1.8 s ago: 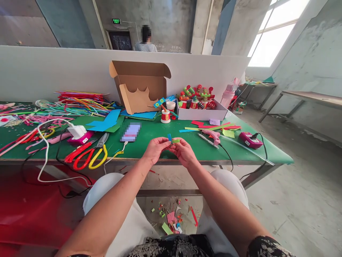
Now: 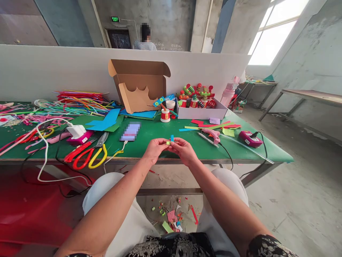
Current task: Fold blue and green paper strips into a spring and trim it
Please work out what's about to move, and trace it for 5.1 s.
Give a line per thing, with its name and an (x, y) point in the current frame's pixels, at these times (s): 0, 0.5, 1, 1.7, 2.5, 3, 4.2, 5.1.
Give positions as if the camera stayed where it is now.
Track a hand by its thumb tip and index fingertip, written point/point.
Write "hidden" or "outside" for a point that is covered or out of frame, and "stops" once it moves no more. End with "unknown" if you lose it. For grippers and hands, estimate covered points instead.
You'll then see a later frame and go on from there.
left hand: (174, 144)/(173, 143) (174, 142)/(171, 145) (172, 142)/(167, 144) (167, 138)/(165, 139) (172, 141)/(168, 143) (170, 141)/(167, 143) (171, 141)/(169, 142) (177, 142)/(174, 142)
right hand: (170, 143)/(171, 140) (168, 145)/(171, 143) (166, 147)/(169, 148) (171, 141)/(173, 142) (174, 138)/(175, 140) (172, 139)/(173, 140) (173, 142)/(174, 142) (180, 140)/(176, 141)

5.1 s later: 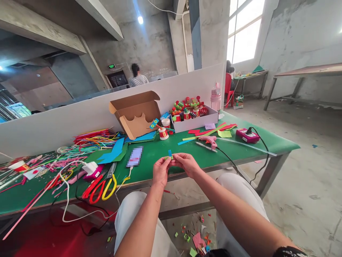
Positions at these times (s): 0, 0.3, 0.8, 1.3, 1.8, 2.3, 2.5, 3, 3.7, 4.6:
blue and green folded paper strips: (170, 156) (171, 154) (172, 155) (169, 158) (164, 148) (160, 155) (159, 154) (165, 155) stops
left hand: (172, 157)/(171, 158) (173, 155)/(171, 156) (173, 155)/(173, 156) (171, 157)/(169, 159) (167, 149)/(165, 151) (162, 155)/(161, 156) (163, 156)/(161, 157) (167, 156)/(166, 157) (163, 154)/(159, 153) (166, 155)/(161, 152)
right hand: (173, 155)/(172, 156) (172, 158)/(173, 154) (172, 156)/(175, 156) (168, 160)/(172, 158) (162, 150)/(167, 151) (159, 154)/(161, 153) (158, 156)/(160, 153) (164, 156)/(168, 156) (171, 145)/(169, 151) (165, 154)/(167, 155)

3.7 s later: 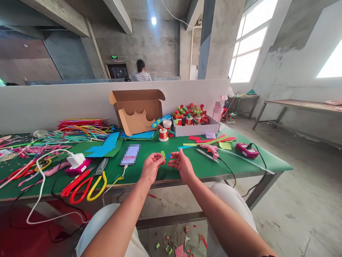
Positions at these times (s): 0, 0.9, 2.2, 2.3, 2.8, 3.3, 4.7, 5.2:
blue and green folded paper strips: (165, 156) (167, 158) (166, 162) (166, 162) (166, 162) (169, 157) (167, 161) (169, 163)
left hand: (167, 157)/(161, 155) (170, 158)/(163, 155) (169, 161)/(165, 162) (168, 161)/(165, 162) (168, 161)/(165, 163) (170, 159)/(166, 161) (167, 161)/(167, 163) (166, 163)/(169, 166)
right hand: (177, 149)/(172, 155) (169, 157)/(170, 158) (163, 165)/(165, 164) (163, 165)/(164, 164) (163, 165)/(164, 165) (167, 157)/(166, 157) (166, 162)/(169, 159) (168, 160)/(171, 161)

